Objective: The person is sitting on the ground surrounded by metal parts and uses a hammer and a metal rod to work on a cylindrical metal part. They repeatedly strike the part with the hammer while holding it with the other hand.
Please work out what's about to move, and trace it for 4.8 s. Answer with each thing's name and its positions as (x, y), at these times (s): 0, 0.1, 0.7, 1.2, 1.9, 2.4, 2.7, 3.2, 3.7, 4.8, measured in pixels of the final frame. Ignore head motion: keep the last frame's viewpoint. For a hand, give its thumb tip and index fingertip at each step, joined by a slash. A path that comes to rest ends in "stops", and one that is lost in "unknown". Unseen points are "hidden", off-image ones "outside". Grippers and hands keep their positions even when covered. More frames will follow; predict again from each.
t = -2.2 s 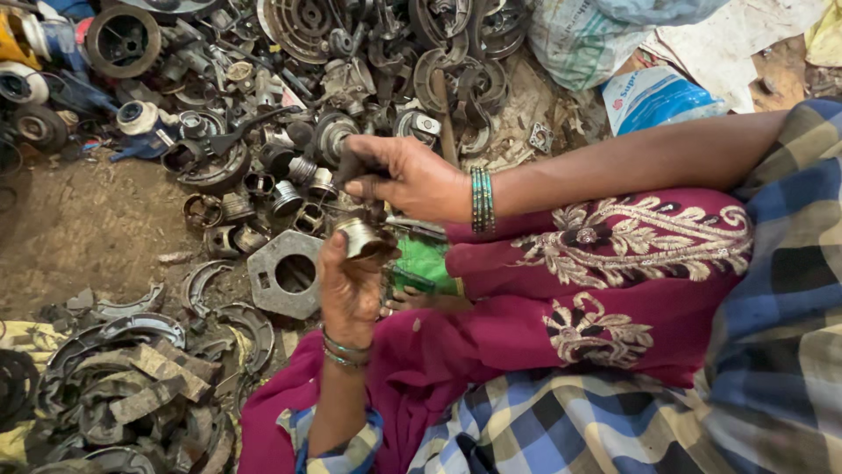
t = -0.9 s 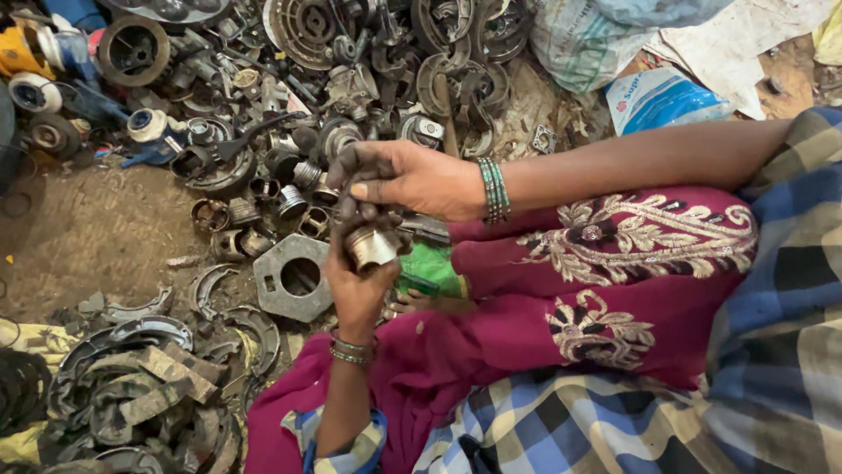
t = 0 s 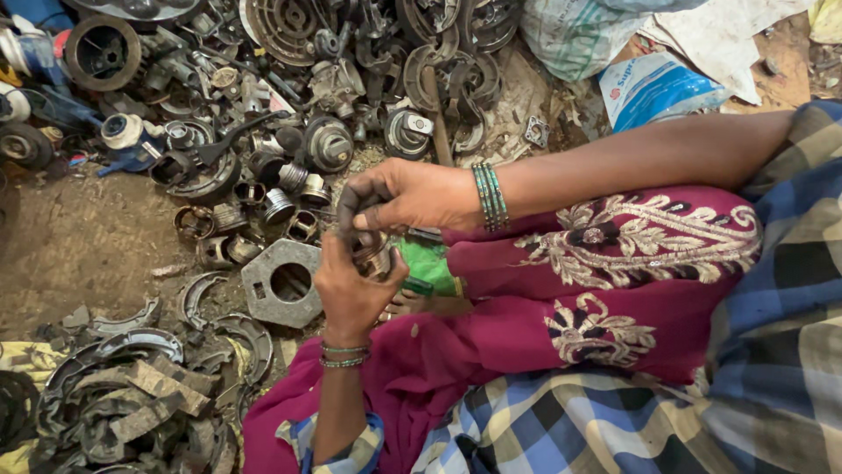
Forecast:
grooved metal piston: (372, 255) (373, 255) (337, 249) (336, 250) (351, 272) (378, 262) (330, 245) (221, 251) (190, 273) (327, 230)
left hand: (398, 249)/(354, 232) (397, 250)/(358, 232) (365, 255)/(323, 217) (355, 253)/(318, 214) (385, 255)/(331, 235) (401, 278)/(371, 241) (351, 249)/(318, 210) (228, 253)/(182, 240) (169, 286)/(158, 266) (301, 260)/(286, 232)
right hand: (358, 228)/(346, 233) (358, 228)/(350, 233) (337, 233)/(324, 234) (338, 217)/(326, 227) (342, 255)/(322, 258) (361, 233)/(354, 241) (386, 178)/(377, 189) (399, 232)/(390, 214) (208, 203)/(197, 189) (359, 228)/(345, 206)

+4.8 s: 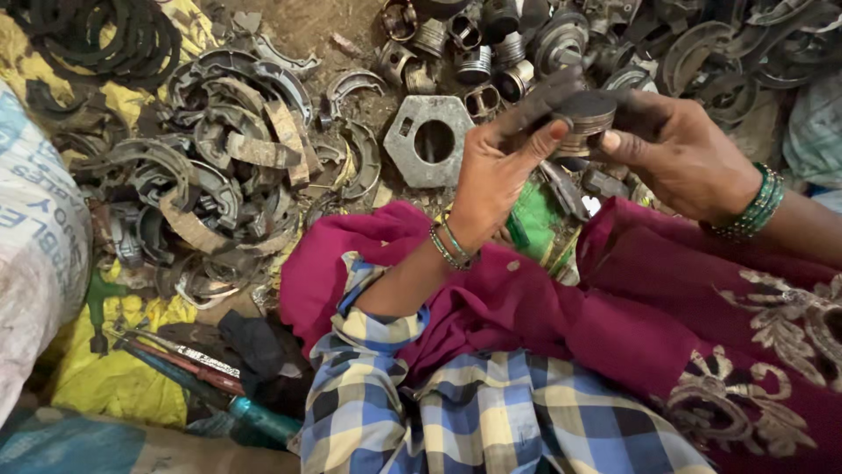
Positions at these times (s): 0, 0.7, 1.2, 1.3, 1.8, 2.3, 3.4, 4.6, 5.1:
grooved metal piston: (583, 124) (622, 137) (615, 156) (610, 157) (607, 163) (601, 166) (586, 161) (569, 127) (500, 88)
left hand: (561, 131)/(568, 94) (591, 165)/(600, 118) (612, 202)/(610, 125) (609, 199)/(604, 118) (610, 197)/(601, 129) (597, 169)/(592, 132) (587, 171)/(595, 126) (571, 152)/(559, 103) (496, 106)/(486, 76)
right hand: (602, 146)/(590, 116) (651, 108)/(607, 116) (654, 110)/(607, 148) (651, 108)/(599, 139) (635, 126)/(605, 170) (626, 130)/(604, 174) (600, 133)/(574, 164) (618, 105)/(570, 138) (559, 169)/(560, 157)

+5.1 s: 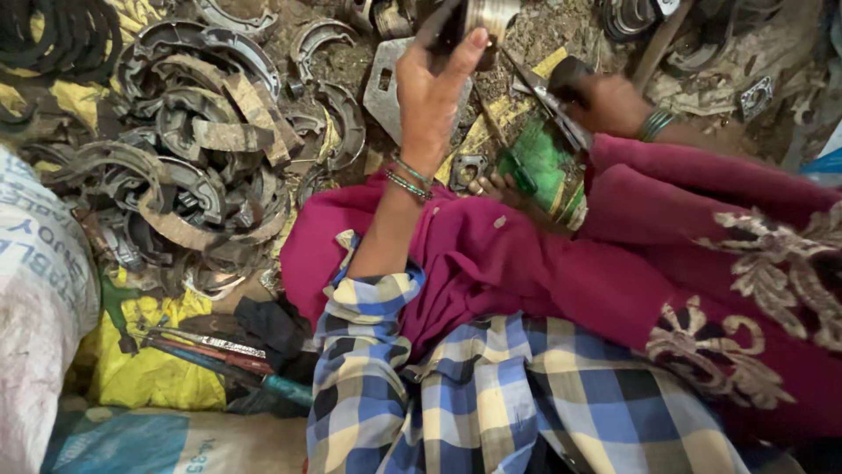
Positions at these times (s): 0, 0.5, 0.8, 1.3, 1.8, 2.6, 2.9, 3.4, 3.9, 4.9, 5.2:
grooved metal piston: (482, 18) (499, 30) (500, 31) (459, 11) (461, 10) outside outside outside outside outside outside
long metal rod tool: (539, 99) (539, 99) (521, 88) (517, 80) (545, 95) outside (677, 0) (655, 17) outside outside outside
left hand: (479, 42)/(463, 5) (504, 64)/outside (508, 66)/(477, 1) (474, 40)/outside (473, 43)/outside (481, 29)/outside (488, 27)/outside (485, 37)/outside (516, 52)/outside (489, 41)/outside (503, 44)/outside
right hand: (563, 102)/(563, 87) (545, 104)/(545, 87) (546, 114)/(545, 92) (542, 114)/(549, 92) (573, 112)/(578, 96) outside outside (759, 17)/(724, 3) outside outside/(769, 24) outside

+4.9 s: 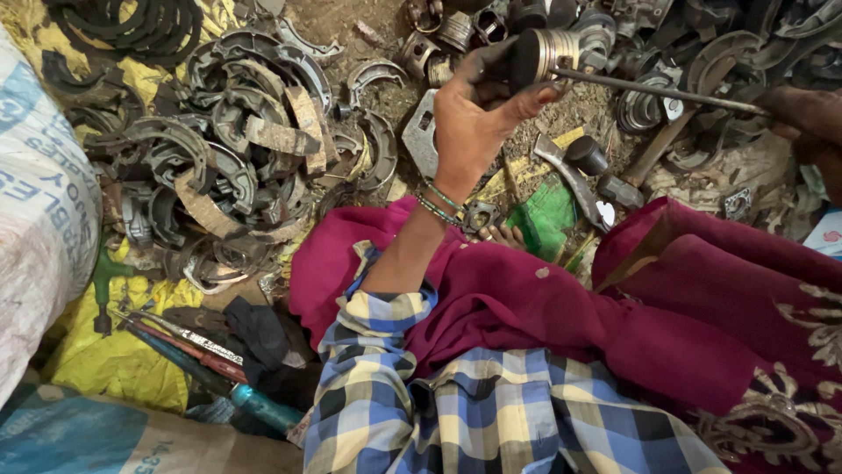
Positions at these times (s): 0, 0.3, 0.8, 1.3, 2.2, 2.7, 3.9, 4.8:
long metal rod tool: (704, 100) (731, 69) (708, 94) (708, 96) (711, 84) (687, 102) (682, 101) (680, 100)
left hand: (544, 101)/(522, 48) (554, 106)/(535, 62) (539, 94)/(517, 53) (545, 100)/(523, 55) (545, 94)/(509, 16) (557, 99)/(519, 31) (556, 99)/(519, 35) (551, 94)/(510, 43)
right hand: (773, 117)/(761, 140) (790, 77)/(781, 98) (787, 108)/(762, 127) (781, 119)/(751, 133) (769, 79)/(757, 88) (742, 115)/(729, 138) (731, 116)/(717, 155) (741, 138)/(720, 108)

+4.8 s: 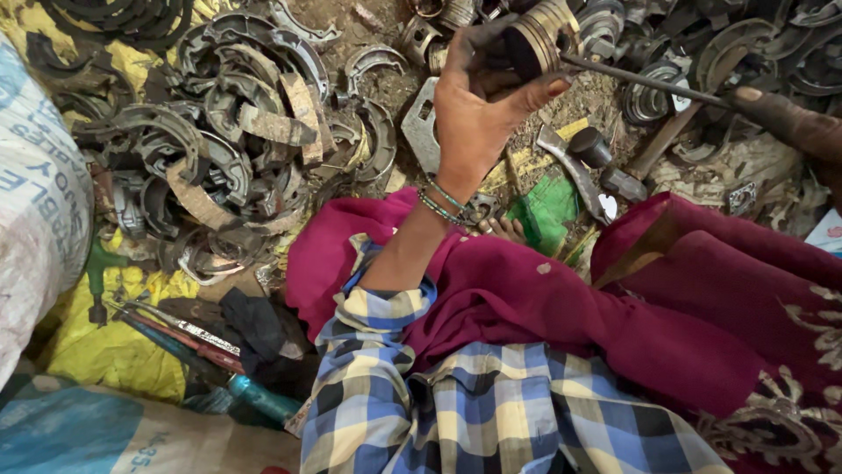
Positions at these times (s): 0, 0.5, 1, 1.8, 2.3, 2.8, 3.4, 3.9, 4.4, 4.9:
grooved metal piston: (541, 38) (543, 39) (576, 75) (546, 41) (540, 42) (544, 50) (554, 41) (550, 41) (543, 45) (565, 77)
left hand: (556, 86)/(514, 31) (556, 87)/(517, 34) (587, 112)/(554, 53) (556, 87)/(522, 33) (551, 84)/(520, 41) (558, 87)/(529, 50) (566, 88)/(528, 23) (560, 85)/(528, 24) (553, 86)/(522, 43) (582, 111)/(554, 65)
right hand: (752, 134)/(732, 102) (759, 143)/(737, 106) (782, 127)/(730, 89) (756, 135)/(744, 118) (754, 149)/(729, 118) (764, 154)/(722, 99) (751, 110)/(741, 97) (754, 124)/(729, 132) (774, 148)/(722, 100) (792, 109)/(772, 73)

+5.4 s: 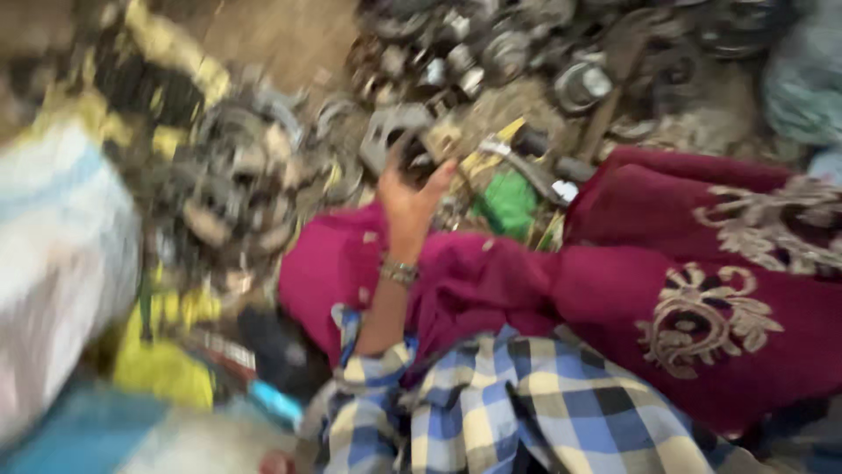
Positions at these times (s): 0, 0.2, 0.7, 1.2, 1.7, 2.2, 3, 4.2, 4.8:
grooved metal piston: (434, 145) (463, 154) (545, 208) (541, 172) (545, 173) (536, 165) (580, 176) (636, 205) (589, 183)
long metal rod tool: hidden hidden (765, 108) (677, 227) (672, 217) (649, 209) (648, 187) (697, 174) (706, 183)
left hand: (449, 163)/(423, 130) (470, 192)/(426, 145) (560, 240)/(508, 182) (554, 207)/(506, 154) (558, 197)/(519, 153) (553, 193)/(509, 150) (590, 206)/(562, 163) (641, 238)/(625, 189) (601, 211)/(565, 168)
right hand: (590, 109)/(565, 87) (562, 142)/(537, 122) (758, 212)/(737, 184) (676, 227)/(671, 211) (672, 223)/(655, 195) (653, 217)/(641, 194) (660, 192)/(652, 177) (664, 209)/(658, 202) (706, 189)/(707, 141)

